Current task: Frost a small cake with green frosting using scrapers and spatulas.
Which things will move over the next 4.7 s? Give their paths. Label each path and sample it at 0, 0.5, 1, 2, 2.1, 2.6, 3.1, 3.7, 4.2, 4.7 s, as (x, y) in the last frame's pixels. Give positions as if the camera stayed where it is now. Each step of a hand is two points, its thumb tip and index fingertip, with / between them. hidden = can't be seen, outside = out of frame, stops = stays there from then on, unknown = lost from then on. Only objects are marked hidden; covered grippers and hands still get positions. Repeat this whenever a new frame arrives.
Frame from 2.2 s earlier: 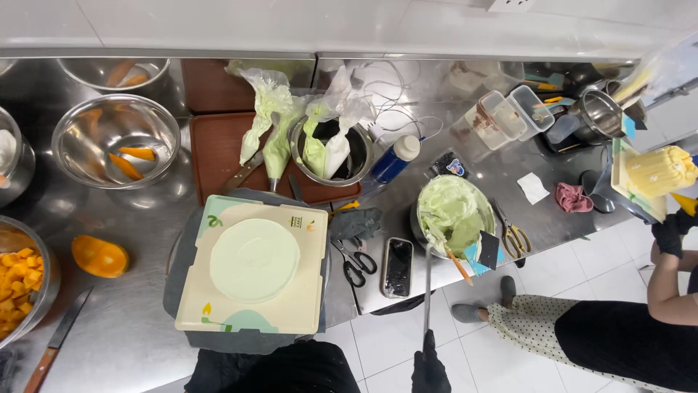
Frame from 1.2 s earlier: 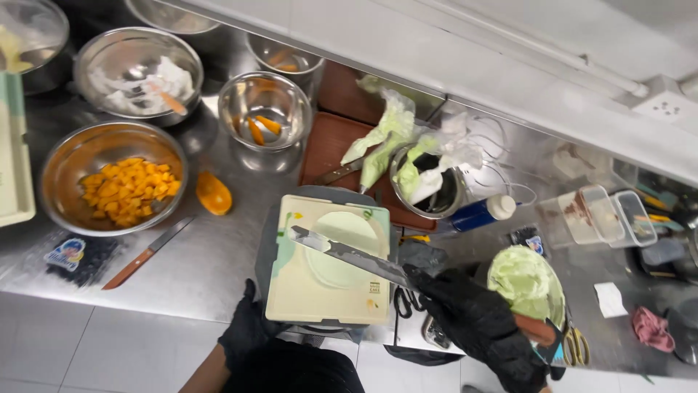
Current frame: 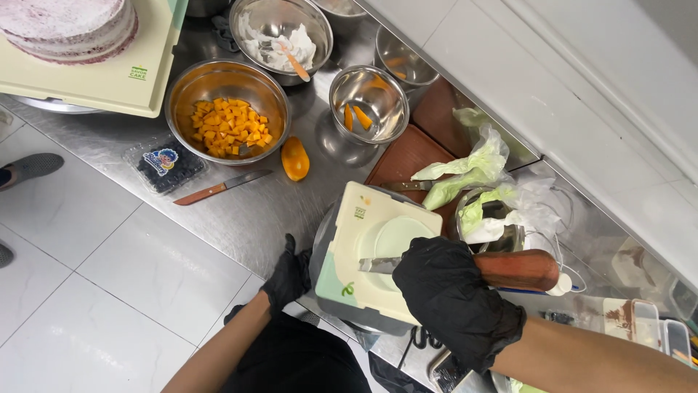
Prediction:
long metal icing spatula with wooden handle: (442, 267) (439, 267) (441, 260) (476, 270) (492, 265) (449, 344) (427, 327) (452, 325) (447, 327) (453, 332)
left hand: (294, 234)/(332, 251) (288, 228)/(326, 239) (284, 224)/(323, 233) (298, 232)/(331, 248) (303, 238)/(333, 258) (306, 254)/(322, 266) (303, 257)/(319, 267) (286, 224)/(307, 244) (291, 219)/(319, 238) (289, 213)/(313, 234)
right hand: (414, 289)/(418, 284) (415, 295)/(421, 290) (423, 287)/(425, 286) (466, 297)/(467, 292) (491, 313)/(482, 289) (429, 387)/(441, 375) (403, 376)/(416, 348) (414, 370)/(428, 345) (416, 373)/(426, 357) (417, 377)/(425, 355)

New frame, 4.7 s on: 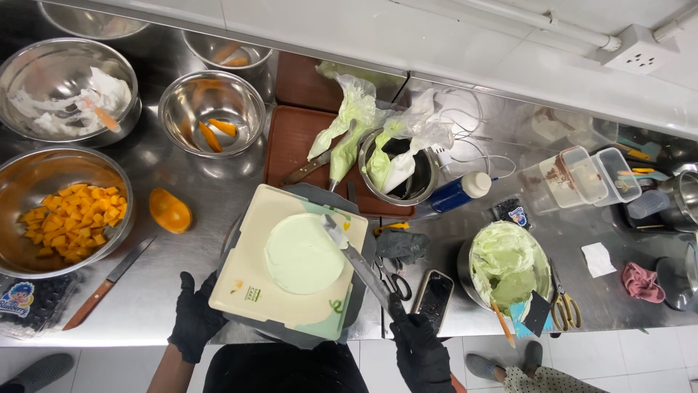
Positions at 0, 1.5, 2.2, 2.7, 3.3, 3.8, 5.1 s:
long metal icing spatula with wooden handle: (377, 289) (380, 291) (505, 287) (529, 250) (509, 260) stops
blue serrated comb scraper: (525, 320) (525, 320) (525, 320) (525, 320) (513, 309) (348, 285) (364, 326)
black flat scraper: (537, 313) (537, 313) (537, 313) (537, 313) (526, 304) (369, 246) (439, 266)
left hand: (189, 273)/(233, 273) (197, 273)/(240, 281) (248, 319)/(281, 324) (460, 357)/(484, 352) (555, 337)/(555, 324) (245, 326)/(239, 297) (291, 301)/(331, 283)
right hand: (395, 335)/(389, 313) (397, 328)/(395, 307) (479, 297)/(479, 285) (496, 248)/(510, 248) (585, 341)/(586, 326) (395, 263)/(390, 256) (486, 274)/(477, 255)

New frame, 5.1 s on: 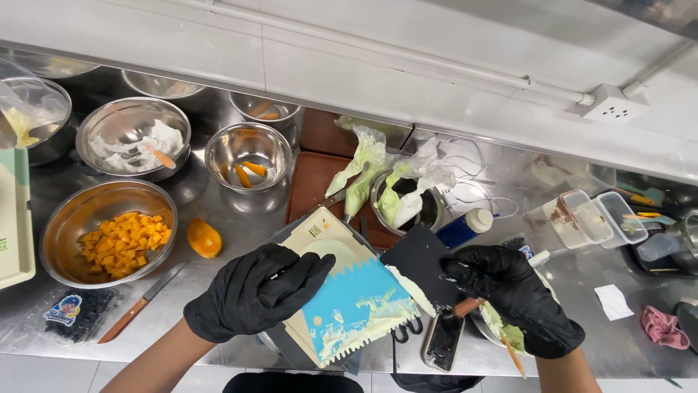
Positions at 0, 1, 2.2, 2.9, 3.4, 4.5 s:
blue serrated comb scraper: (354, 308) (386, 292) (392, 304) (389, 366) outside (361, 290)
black flat scraper: (421, 265) (442, 282) (432, 384) (532, 348) (528, 344) (528, 344)
left hand: (296, 276)/(326, 257) (343, 263)/(372, 245) (348, 271)/(377, 260) (366, 389)/(389, 371) (375, 384)/(401, 364) (227, 310)/(260, 308)
right hand: (462, 275)/(456, 259) (475, 300)/(468, 289) (479, 373)/(473, 359) (531, 367)/(522, 384) outside (355, 312)/(357, 313)

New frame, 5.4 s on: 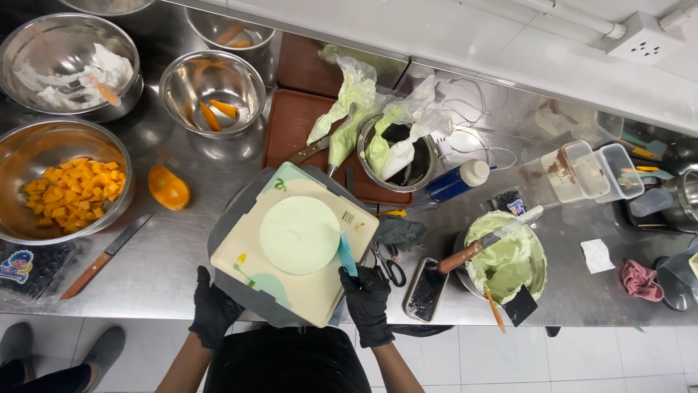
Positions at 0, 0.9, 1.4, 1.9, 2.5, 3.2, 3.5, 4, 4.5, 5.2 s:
left hand: (215, 271)/(251, 266) (207, 263)/(250, 259) (240, 276)/(252, 265) (248, 283)/(258, 268) (261, 287)/(262, 272) (249, 294)/(255, 281) (216, 258)/(247, 252) (201, 253)/(241, 249) (246, 281)/(258, 268) (237, 268)/(260, 264)
right hand: (343, 273)/(346, 271) (339, 280)/(343, 279) (338, 281)/(343, 275) (335, 282)/(338, 282) stops

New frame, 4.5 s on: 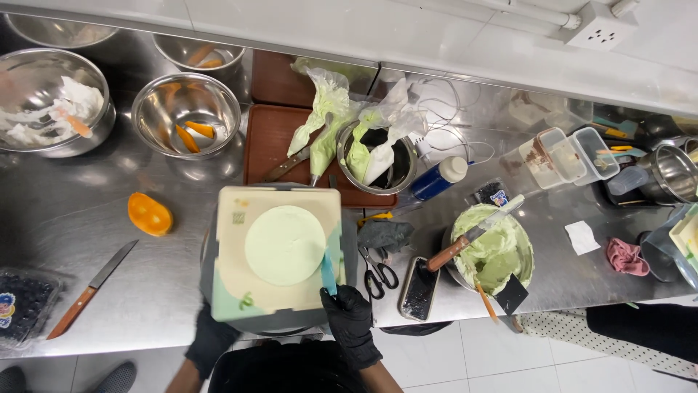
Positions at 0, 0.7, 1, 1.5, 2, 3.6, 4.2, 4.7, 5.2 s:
blue serrated comb scraper: (328, 274) (331, 271) (330, 270) (330, 275) (329, 270) (425, 274) (467, 290) (509, 344) (540, 275)
left hand: (235, 304)/(247, 290) (225, 292)/(248, 284) (255, 305)/(260, 292) (255, 303)/(249, 282) (221, 296)/(241, 287) unknown
right hand: (324, 294)/(327, 292) (326, 294)/(329, 294) (325, 293)/(329, 291) (326, 296)/(329, 293) (326, 294)/(329, 291) (419, 302)/(423, 295) (485, 314)/(489, 308) (507, 341)/(507, 337) (557, 281)/(549, 284)

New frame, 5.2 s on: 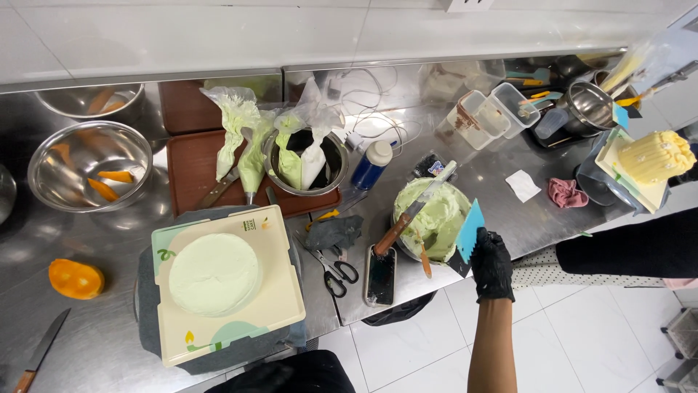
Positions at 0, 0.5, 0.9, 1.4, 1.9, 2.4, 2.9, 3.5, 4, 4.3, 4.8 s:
long metal icing spatula with wooden handle: (414, 209) (411, 197) (442, 203) (411, 211) (409, 217) stops
green frosted cake on square board and turntable: (218, 277) (218, 277) (218, 277) (218, 277) (218, 277) (212, 284) (201, 282) (204, 281) (202, 280) (203, 278) (194, 277)
blue serrated comb scraper: (470, 230) (457, 211) (454, 191) (504, 227) (342, 264) (214, 283) (236, 258) (253, 244) (243, 251) (235, 260) (249, 248)
right hand: (485, 232)/(479, 237) (463, 209)/(456, 211) (464, 192)/(468, 203) (494, 224)/(486, 220) (345, 245)/(337, 241) (213, 266)/(221, 262) (236, 246)/(247, 245) (249, 240)/(260, 241) (241, 246)/(251, 246) (234, 253)/(248, 252) (244, 245)/(255, 244)

